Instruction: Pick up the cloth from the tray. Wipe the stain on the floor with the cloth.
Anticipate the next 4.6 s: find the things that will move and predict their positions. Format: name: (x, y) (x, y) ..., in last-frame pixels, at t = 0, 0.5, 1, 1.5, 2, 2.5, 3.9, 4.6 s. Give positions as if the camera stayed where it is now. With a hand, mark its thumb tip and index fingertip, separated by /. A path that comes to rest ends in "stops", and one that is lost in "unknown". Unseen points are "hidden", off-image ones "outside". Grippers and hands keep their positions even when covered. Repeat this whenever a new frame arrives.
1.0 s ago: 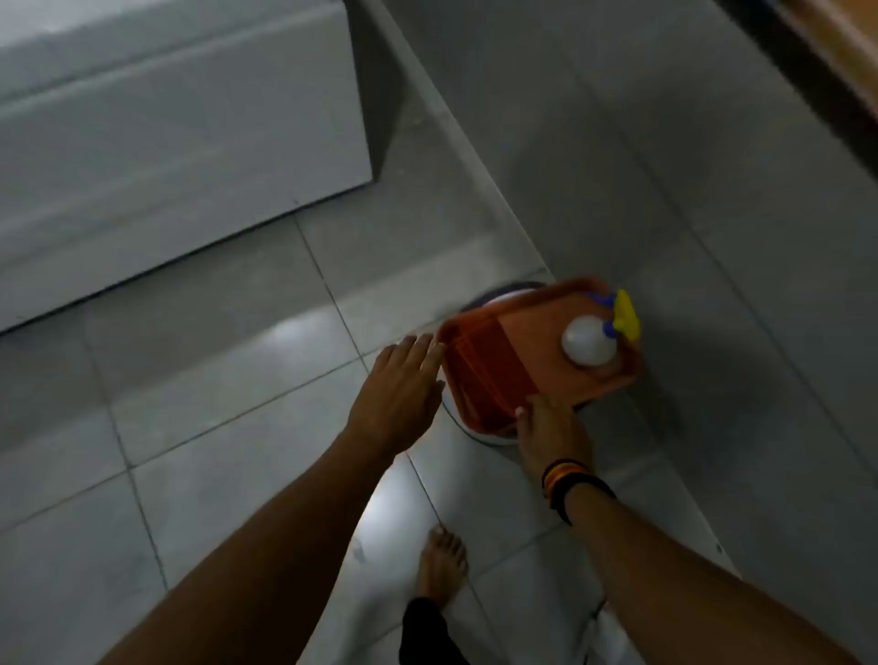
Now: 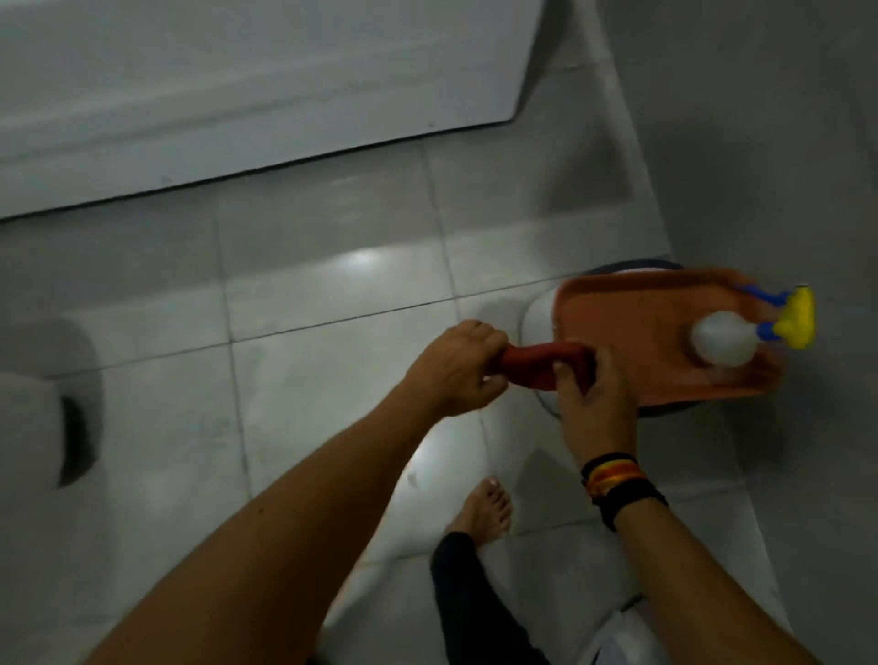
red cloth: (540, 365) (303, 528) (310, 486) (309, 482) (290, 478) (261, 474) (212, 474) (268, 470)
left hand: (505, 377)/(501, 357) (298, 543)/(301, 545) (283, 563)/(216, 554) (279, 548)/(216, 545) (263, 521)/(197, 526) (261, 524)/(194, 520) (247, 500)/(183, 508) (254, 544)/(191, 519)
right hand: (557, 362)/(565, 348) (318, 478)/(321, 466) (299, 485)/(313, 452) (306, 488)/(298, 464) (288, 483)/(279, 460) (261, 479)/(250, 459) (219, 494)/(200, 481) (262, 477)/(256, 452)

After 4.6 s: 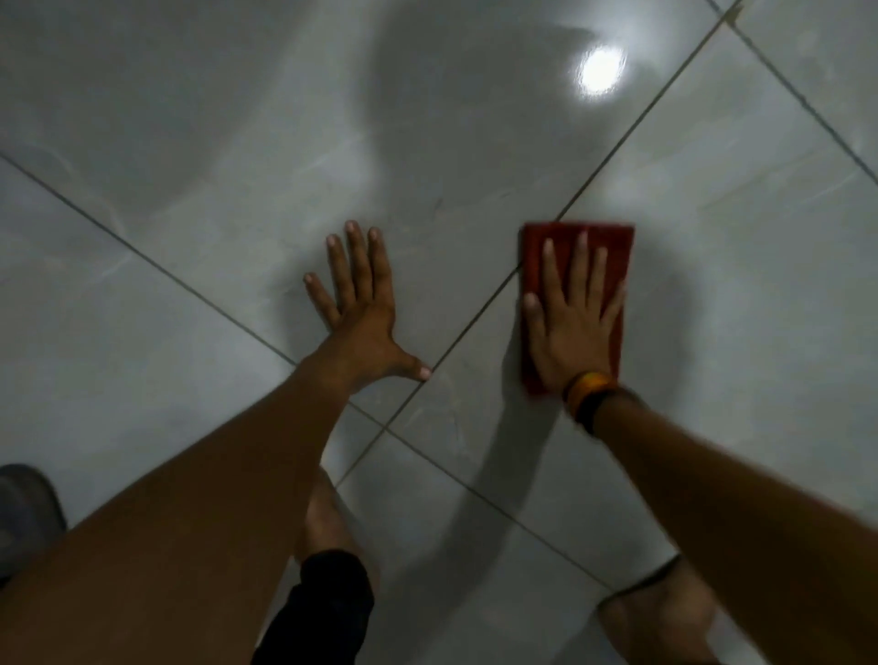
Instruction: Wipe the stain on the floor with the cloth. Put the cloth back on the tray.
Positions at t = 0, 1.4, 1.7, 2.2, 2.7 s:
red cloth: (575, 307) (582, 336) (607, 371) outside outside
left hand: (447, 385)/(369, 242) (504, 334)/(413, 233) (566, 400)/(519, 280) outside outside
right hand: (529, 296)/(552, 248) (613, 291)/(648, 252) (645, 357)/(651, 334) outside outside

